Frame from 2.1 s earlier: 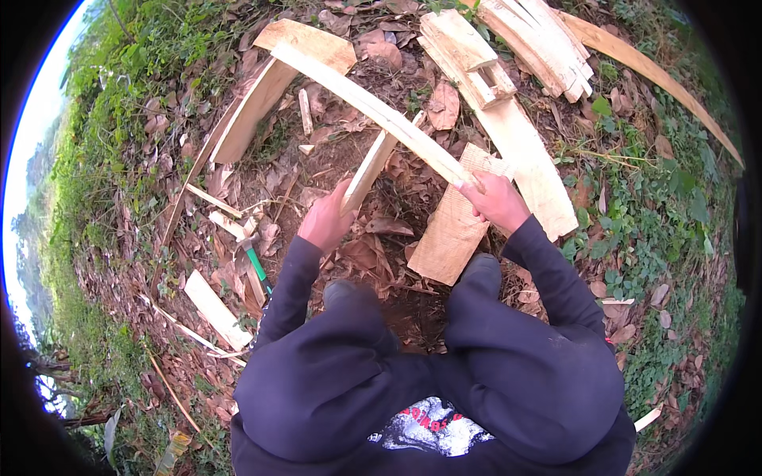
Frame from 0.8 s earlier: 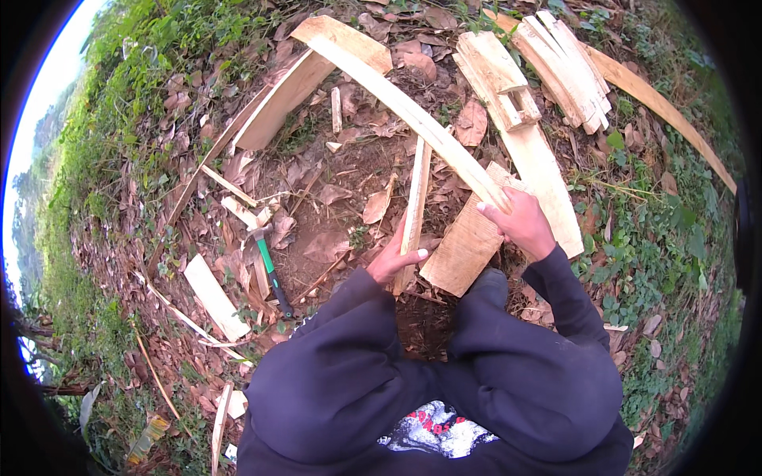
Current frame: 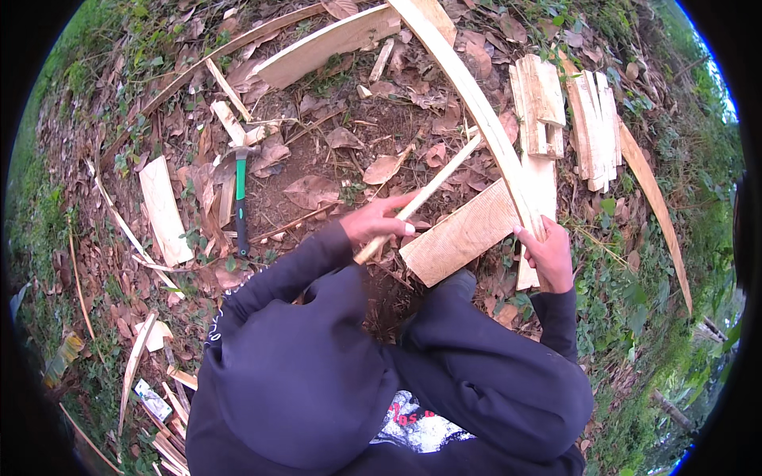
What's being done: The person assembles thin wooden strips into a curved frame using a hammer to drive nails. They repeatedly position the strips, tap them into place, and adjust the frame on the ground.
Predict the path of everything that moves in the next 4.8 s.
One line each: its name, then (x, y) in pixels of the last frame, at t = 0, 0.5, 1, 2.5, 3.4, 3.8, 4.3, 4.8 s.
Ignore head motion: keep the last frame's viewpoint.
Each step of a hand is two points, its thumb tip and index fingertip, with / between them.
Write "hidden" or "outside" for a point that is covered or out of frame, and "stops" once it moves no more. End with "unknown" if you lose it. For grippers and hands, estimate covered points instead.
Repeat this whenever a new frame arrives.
long wooden strip with a board fixed to one end: (494, 133) (490, 133) (488, 133) (484, 134) (476, 125) (485, 125) (487, 134) (483, 114)
short wide wooden board: (423, 196) (406, 186) (407, 190) (438, 182) (413, 98) (457, 105) (531, 164) (493, 155)
left hand: (409, 232)/(421, 197) (374, 186)/(393, 207) (386, 196)/(391, 221) (409, 223)/(419, 177) (387, 75)/(362, 51) (429, 71)/(431, 55) (492, 140)/(504, 144) (437, 150)/(454, 151)
right hand: (517, 230)/(521, 225) (515, 224)/(520, 227) (515, 228)/(520, 229) (514, 231)/(523, 232) (515, 243)/(525, 242) (524, 248)/(534, 245) (539, 244)/(542, 241) (550, 206)/(555, 212)

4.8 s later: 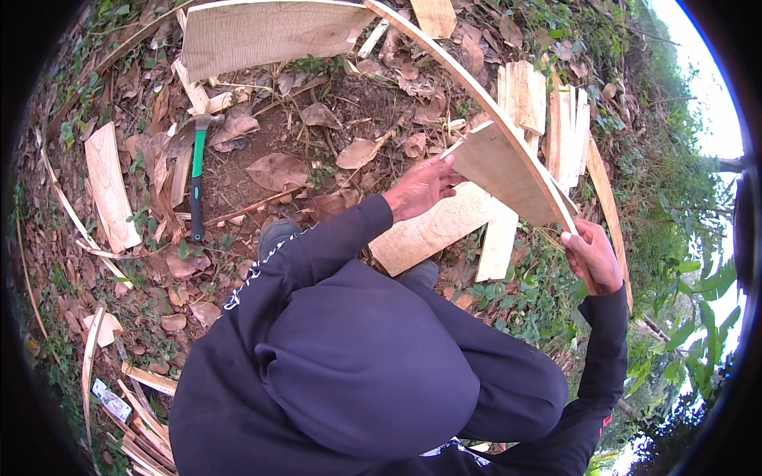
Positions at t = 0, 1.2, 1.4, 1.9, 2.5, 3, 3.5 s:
long wooden strip with a board fixed to one end: (510, 133) (546, 163) (533, 166) (525, 174) (499, 184) (493, 190) (480, 187)
short wide wooden board: (506, 173) (476, 188) (479, 205) (468, 208) (469, 232) (437, 215) (426, 218)
left hand: (451, 158)/(463, 159) (482, 160)/(474, 156) (475, 165)/(470, 164) (459, 178)/(455, 168) (443, 185)/(445, 180) (424, 199)/(421, 191) (410, 194)/(403, 175)
right hand: (562, 237)/(561, 240) (573, 198)/(576, 209) (565, 202)/(566, 210) (549, 203)/(555, 210) (522, 210)/(529, 215) (510, 211)/(517, 216) (504, 211)/(507, 217)

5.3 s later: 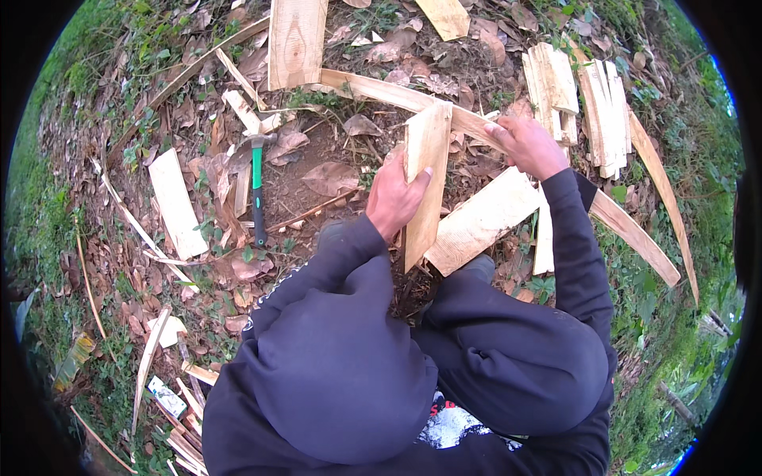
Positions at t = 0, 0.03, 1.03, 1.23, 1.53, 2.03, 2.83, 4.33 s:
long wooden strip with a board fixed to one end: (476, 126) (473, 128) (481, 148) (482, 150) (491, 143) (488, 141) (586, 99) (543, 148)
short wide wooden board: (429, 178) (426, 182) (447, 213) (452, 216) (439, 195) (440, 197) (529, 74) (505, 202)
left hand: (428, 171)/(421, 156) (427, 173)/(421, 157) (438, 195)/(433, 181) (437, 194)/(434, 185) (431, 174)/(422, 160) (440, 156)/(430, 147) (526, 89)/(511, 68) (495, 195)/(487, 167)
right hand: (488, 128)/(500, 136) (488, 129)/(500, 136) (491, 150)/(496, 151) (492, 151)/(497, 148) (500, 145)/(509, 152) (497, 142)/(507, 149) (605, 115)/(614, 136) (551, 154)/(555, 168)

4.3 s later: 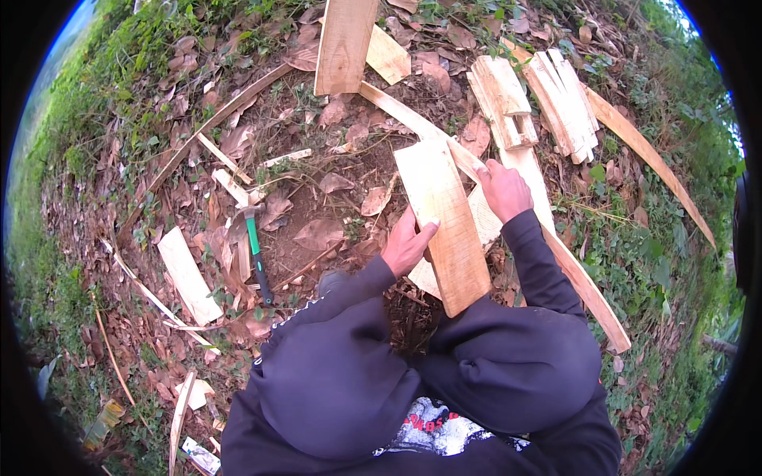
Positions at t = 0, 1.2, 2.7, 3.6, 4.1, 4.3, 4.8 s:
long wooden strip with a board fixed to one end: (470, 164) (454, 189) (457, 187) (471, 180) (471, 180) (471, 180) (423, 182)
short wide wooden board: (444, 224) (419, 162) (389, 225) (354, 211) (389, 223) (411, 217) (372, 257)
left hand: (430, 221)/(422, 198) (413, 160)/(411, 144) (389, 174)/(395, 179) (301, 156)/(314, 144) (334, 174)/(356, 177) (377, 192)/(367, 178) (367, 230)/(380, 218)
right hand: (478, 167)/(490, 177) (463, 182)/(475, 195) (463, 168)/(461, 185) (454, 186)/(455, 187) (404, 251)/(406, 219) (411, 225)/(416, 209) (451, 194)/(458, 176)

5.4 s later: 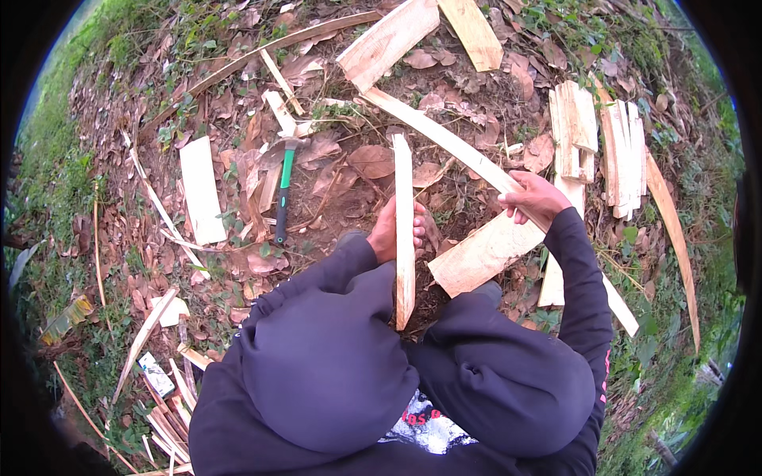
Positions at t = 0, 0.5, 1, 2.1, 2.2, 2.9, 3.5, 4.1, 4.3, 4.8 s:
long wooden strip with a board fixed to one end: (476, 162) (618, 68) (606, 118) (634, 202) (636, 204) (623, 189) (621, 185) (622, 186) (624, 186) (628, 190)
short wide wooden board: (404, 226) (435, 208) (438, 201) (565, 176) (565, 178) (549, 167) (549, 169) stops
left hand: (401, 192)/(423, 210) (431, 174)/(446, 192) (448, 169)/(459, 190) (547, 178)/(557, 168) (550, 178)/(560, 170) (539, 166)/(551, 161) (539, 168)/(552, 164) stops
right hand: (505, 197)/(503, 189) (628, 129)/(647, 117) (614, 164)/(624, 144) (596, 217)/(598, 214) (595, 216)/(596, 214) (591, 209)/(591, 207) (589, 203)/(589, 200) (590, 203)/(590, 200) (591, 203)/(591, 200) (596, 202)/(594, 187)

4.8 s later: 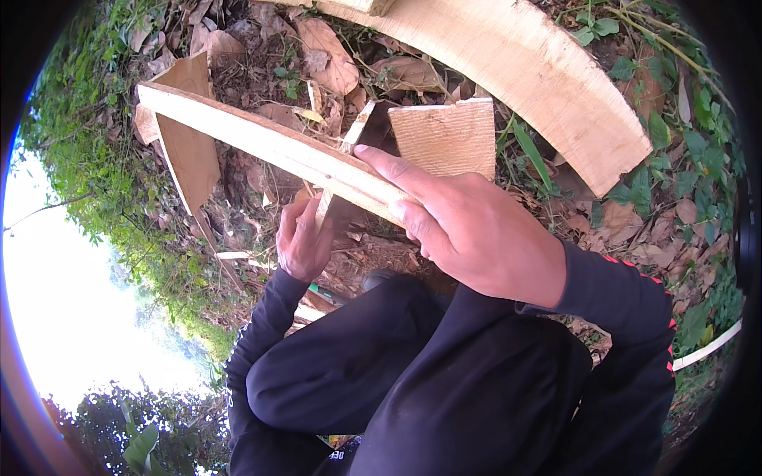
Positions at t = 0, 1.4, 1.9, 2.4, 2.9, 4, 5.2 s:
long wooden strip with a board fixed to one end: (333, 173) (325, 172) (324, 168) (327, 169) (333, 162) (267, 319) (298, 322)
short wide wooden board: (352, 143) (350, 154) (348, 154) (349, 153) (347, 149) (296, 303) (296, 354)
left hand: (324, 220)/(320, 195) (325, 217)/(319, 193) (324, 216)/(318, 192) (326, 213)/(321, 190) (327, 212)/(320, 187) (299, 328)/(279, 305) (290, 354)/(271, 333)
right hand: (409, 212)/(375, 154) (380, 214)/(395, 199) (378, 208)/(393, 193) (382, 209)/(395, 194) (388, 199)/(403, 188) (323, 365)/(315, 325) (336, 344)/(340, 330)

